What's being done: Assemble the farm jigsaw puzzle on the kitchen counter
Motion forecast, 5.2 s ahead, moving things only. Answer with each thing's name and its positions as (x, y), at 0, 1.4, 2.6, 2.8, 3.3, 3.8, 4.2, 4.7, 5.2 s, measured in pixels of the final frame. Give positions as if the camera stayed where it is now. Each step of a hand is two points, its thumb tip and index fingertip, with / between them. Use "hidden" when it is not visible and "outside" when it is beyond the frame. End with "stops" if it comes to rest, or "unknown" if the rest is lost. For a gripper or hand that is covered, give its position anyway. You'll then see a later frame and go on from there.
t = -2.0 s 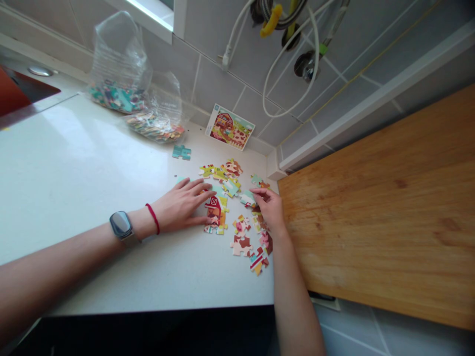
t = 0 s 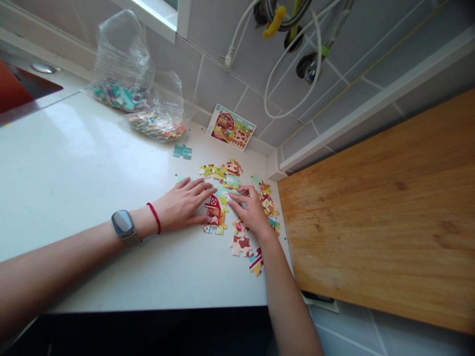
right hand: (229, 201)/(227, 194) (274, 185)/(274, 185) (232, 205)/(229, 197) (233, 202)/(229, 196) (232, 203)/(225, 198) (235, 197)/(230, 185) (237, 197)/(233, 192) (230, 202)/(227, 195) (229, 203)/(225, 195)

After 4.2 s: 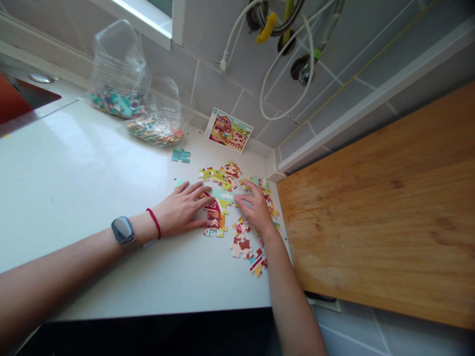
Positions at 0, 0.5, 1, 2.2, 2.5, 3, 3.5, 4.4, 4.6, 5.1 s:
teal-backed brown and orange puzzle piece: (181, 156) (181, 156) (181, 156) (181, 156) (181, 156) (184, 154) (179, 159) (175, 152) (175, 147) (183, 159)
left hand: (213, 222)/(215, 201) (213, 223)/(215, 201) (209, 219)/(214, 194) (187, 156)/(189, 171) (188, 159)/(188, 169) (188, 169)/(186, 158) (187, 164)/(185, 159) (181, 149)/(180, 152) (170, 139)/(171, 143) (181, 151)/(178, 148)
right hand: (236, 199)/(232, 194) (229, 204)/(226, 197) (228, 205)/(224, 198) (281, 187)/(274, 184) (283, 188)/(276, 184) (283, 188)/(275, 185) (279, 185)/(273, 186) (277, 184)/(271, 185) stops

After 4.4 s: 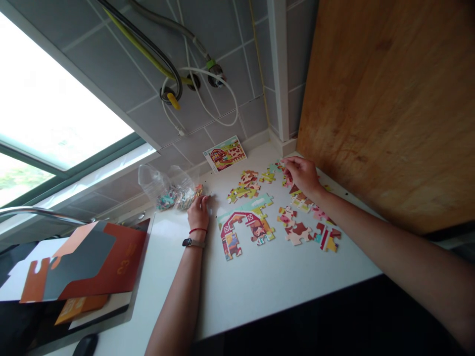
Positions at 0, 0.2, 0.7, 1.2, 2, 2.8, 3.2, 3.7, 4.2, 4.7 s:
teal-backed brown and orange puzzle piece: (206, 201) (203, 198) (212, 201) (215, 199) (254, 215) (274, 196) stops
red-striped barn puzzle piece: (327, 237) (327, 237) (327, 237) (327, 237) (327, 237) (327, 237) (327, 237) (334, 239) (303, 242) (241, 222)
left hand: (205, 197)/(208, 199) (195, 197)/(199, 198) (206, 198)/(204, 197) (208, 197)/(205, 202) (245, 212)/(241, 218) (231, 209)/(235, 203) (204, 199)/(220, 201) (209, 199)/(222, 204) (209, 197)/(225, 203) (211, 196)/(227, 202)
right hand: (281, 160)/(281, 164) (282, 161)/(282, 164) (280, 162)/(280, 165) (281, 162)/(280, 165) (293, 216)/(273, 220) (271, 192)/(270, 189) (300, 220)/(295, 214) (330, 257)/(310, 228) (285, 245)/(301, 240) (231, 226)/(239, 223)

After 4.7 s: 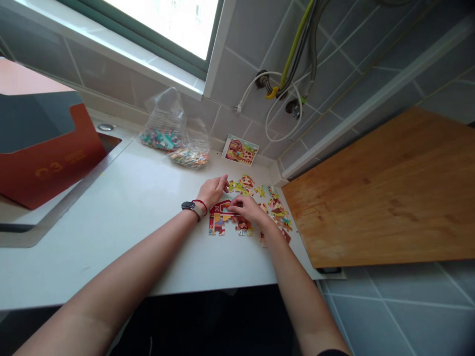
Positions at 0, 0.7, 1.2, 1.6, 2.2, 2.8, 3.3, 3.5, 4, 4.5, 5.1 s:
left hand: (227, 175)/(229, 188) (227, 175)/(228, 189) (225, 174)/(228, 188) (225, 174)/(225, 189) (230, 189)/(227, 184) (229, 191)/(226, 184) (229, 191)/(226, 185) (229, 191)/(226, 185) (228, 190)/(225, 184) (226, 185)/(224, 179) (231, 192)/(230, 185)
right hand: (225, 208)/(230, 210) (216, 232)/(222, 211) (214, 228)/(219, 213) (262, 234)/(259, 224) (295, 226)/(287, 226) stops

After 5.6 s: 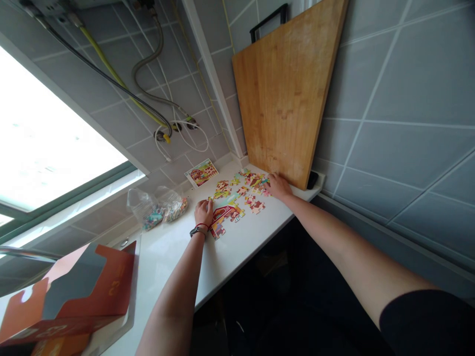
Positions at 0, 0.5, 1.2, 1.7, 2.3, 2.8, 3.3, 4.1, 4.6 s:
teal farmer trousers puzzle piece: (266, 183) (265, 182) (265, 182) (264, 185) (247, 213) (240, 222) stops
left hand: (212, 202)/(209, 199) (212, 202)/(209, 199) (210, 201)/(207, 199) (211, 200)/(208, 199) (210, 202)/(206, 199) (210, 202)/(206, 200) (210, 202)/(206, 200) (209, 200)/(211, 202) (239, 232)/(243, 228)
right hand: (266, 182)/(267, 179) (262, 186)/(267, 180) (264, 186)/(267, 179) (266, 186)/(266, 179) (244, 209)/(245, 205) (243, 220)/(238, 219) stops

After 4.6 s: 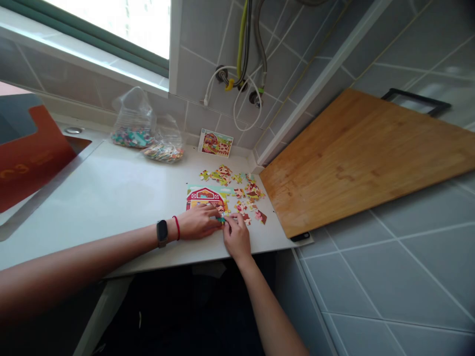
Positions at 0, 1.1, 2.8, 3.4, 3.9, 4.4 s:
pale blue sky puzzle piece: hidden (248, 173) (246, 170) (235, 173) (232, 170) (231, 167)
left hand: (216, 229)/(221, 228) (221, 256)/(214, 254) (213, 206)/(217, 208) (200, 188)/(202, 191) (203, 185)/(204, 190) (205, 188)/(206, 192)
right hand: (227, 223)/(221, 216) (228, 223)/(220, 219) (243, 179)/(238, 176) (236, 183)/(230, 181) (234, 181)/(230, 179) (234, 179)/(231, 178)

